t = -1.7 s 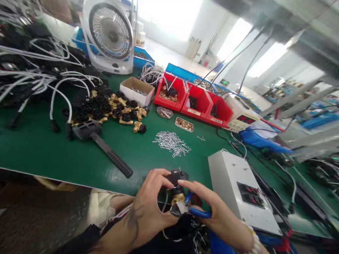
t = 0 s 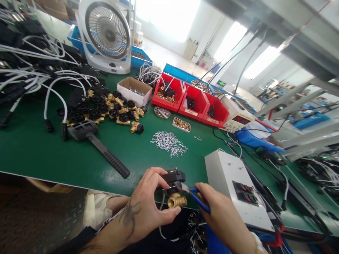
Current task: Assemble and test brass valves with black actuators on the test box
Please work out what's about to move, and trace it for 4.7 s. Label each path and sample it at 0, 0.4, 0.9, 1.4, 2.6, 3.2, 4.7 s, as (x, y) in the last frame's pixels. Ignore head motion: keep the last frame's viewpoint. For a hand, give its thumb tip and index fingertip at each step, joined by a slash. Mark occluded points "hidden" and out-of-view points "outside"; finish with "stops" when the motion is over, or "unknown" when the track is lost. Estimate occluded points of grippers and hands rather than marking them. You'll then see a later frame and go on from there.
blue-handled cutting pliers: (195, 195) (194, 195) (229, 200) (200, 195) (201, 193) (191, 195) hidden
black actuator with brass valve attached: (175, 186) (175, 185) (175, 186) (175, 186) (174, 186) (174, 185) (200, 202)
left hand: (170, 204)/(166, 190) (171, 204)/(166, 190) (171, 204)/(166, 191) (170, 204)/(166, 192) (171, 205)/(164, 191) (169, 204)/(165, 192) (186, 204)/(195, 210)
right hand: (210, 193)/(200, 192) (208, 194)/(199, 193) (218, 189)/(211, 185) (214, 192)/(204, 188) (214, 191)/(202, 185) (200, 192)/(191, 189) (212, 205)/(205, 180)

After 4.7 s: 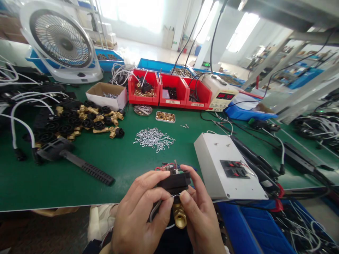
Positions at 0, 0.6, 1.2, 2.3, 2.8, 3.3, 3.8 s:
black actuator with brass valve attached: (176, 190) (167, 187) (165, 199) (160, 195) (159, 194) (160, 193) (161, 191)
left hand: (164, 195)/(170, 200) (172, 196)/(166, 168) (176, 230)/(162, 178) (146, 176)/(162, 166) (142, 174)/(163, 164) stops
right hand: (184, 190)/(182, 167) (210, 142)/(212, 131) (210, 138)/(211, 138) (212, 137)/(211, 139) (211, 133)/(215, 143) stops

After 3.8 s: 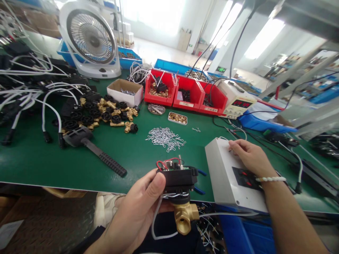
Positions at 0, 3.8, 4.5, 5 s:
black actuator with brass valve attached: (179, 189) (161, 166) (150, 183) (161, 184)
left hand: (166, 169)/(179, 166) (141, 143)/(170, 154) (155, 161)/(183, 168) (160, 162)/(193, 173)
right hand: (226, 139)/(229, 151) (231, 140)/(230, 142) (227, 144)/(225, 145) (230, 142)/(226, 144)

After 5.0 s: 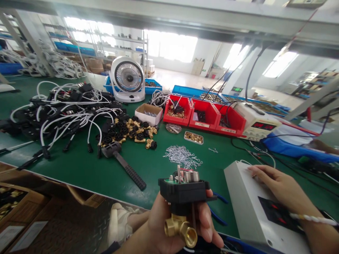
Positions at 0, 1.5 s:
black actuator with brass valve attached: (183, 200) (207, 206)
left hand: (183, 180)/(213, 193) (196, 184)/(203, 183)

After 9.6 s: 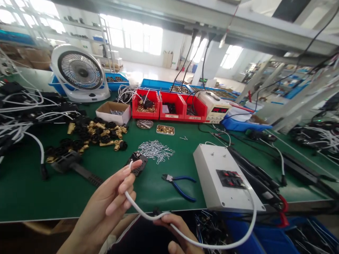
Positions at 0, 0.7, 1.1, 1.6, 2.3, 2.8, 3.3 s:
black actuator with white cable: (137, 164) (144, 181) (146, 187) stops
white test lead with black connector: (241, 241) (249, 247) (242, 245) (285, 246) (282, 222) (275, 210) (240, 215)
left hand: (127, 171)/(140, 162) (129, 195)/(134, 191) (173, 220)/(179, 204) (176, 217)/(182, 208) (183, 231)/(189, 234) (185, 231)/(184, 230) (150, 190)/(146, 172)
right hand: (171, 244)/(161, 222) (187, 232)/(182, 229) (162, 242)/(157, 239) (236, 246)/(212, 234) (232, 230)/(216, 224) (216, 222)/(204, 218) (219, 230)/(213, 233)

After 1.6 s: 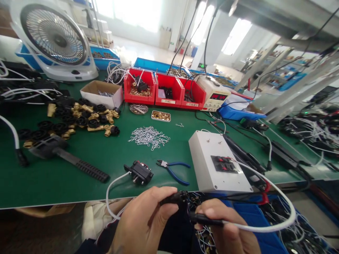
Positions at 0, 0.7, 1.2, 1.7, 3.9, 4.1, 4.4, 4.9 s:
black actuator with white cable: (140, 173) (140, 173) (140, 173) (140, 174) (130, 182) (140, 172) stops
white test lead with black connector: (281, 226) (280, 204) (272, 192) (233, 196) hidden hidden hidden hidden
left hand: (171, 201)/(177, 192) (178, 214)/(184, 216) (179, 213)/(178, 211) (145, 175)/(141, 158) (116, 155)/(124, 159) (70, 128)/(80, 128) (35, 131)/(30, 127) (76, 156)/(64, 141)
right hand: (231, 226)/(207, 216) (227, 212)/(211, 206) (211, 204)/(198, 201) (212, 210)/(206, 212) (145, 189)/(148, 164) (144, 175)/(151, 159) (150, 177)/(155, 162) unknown

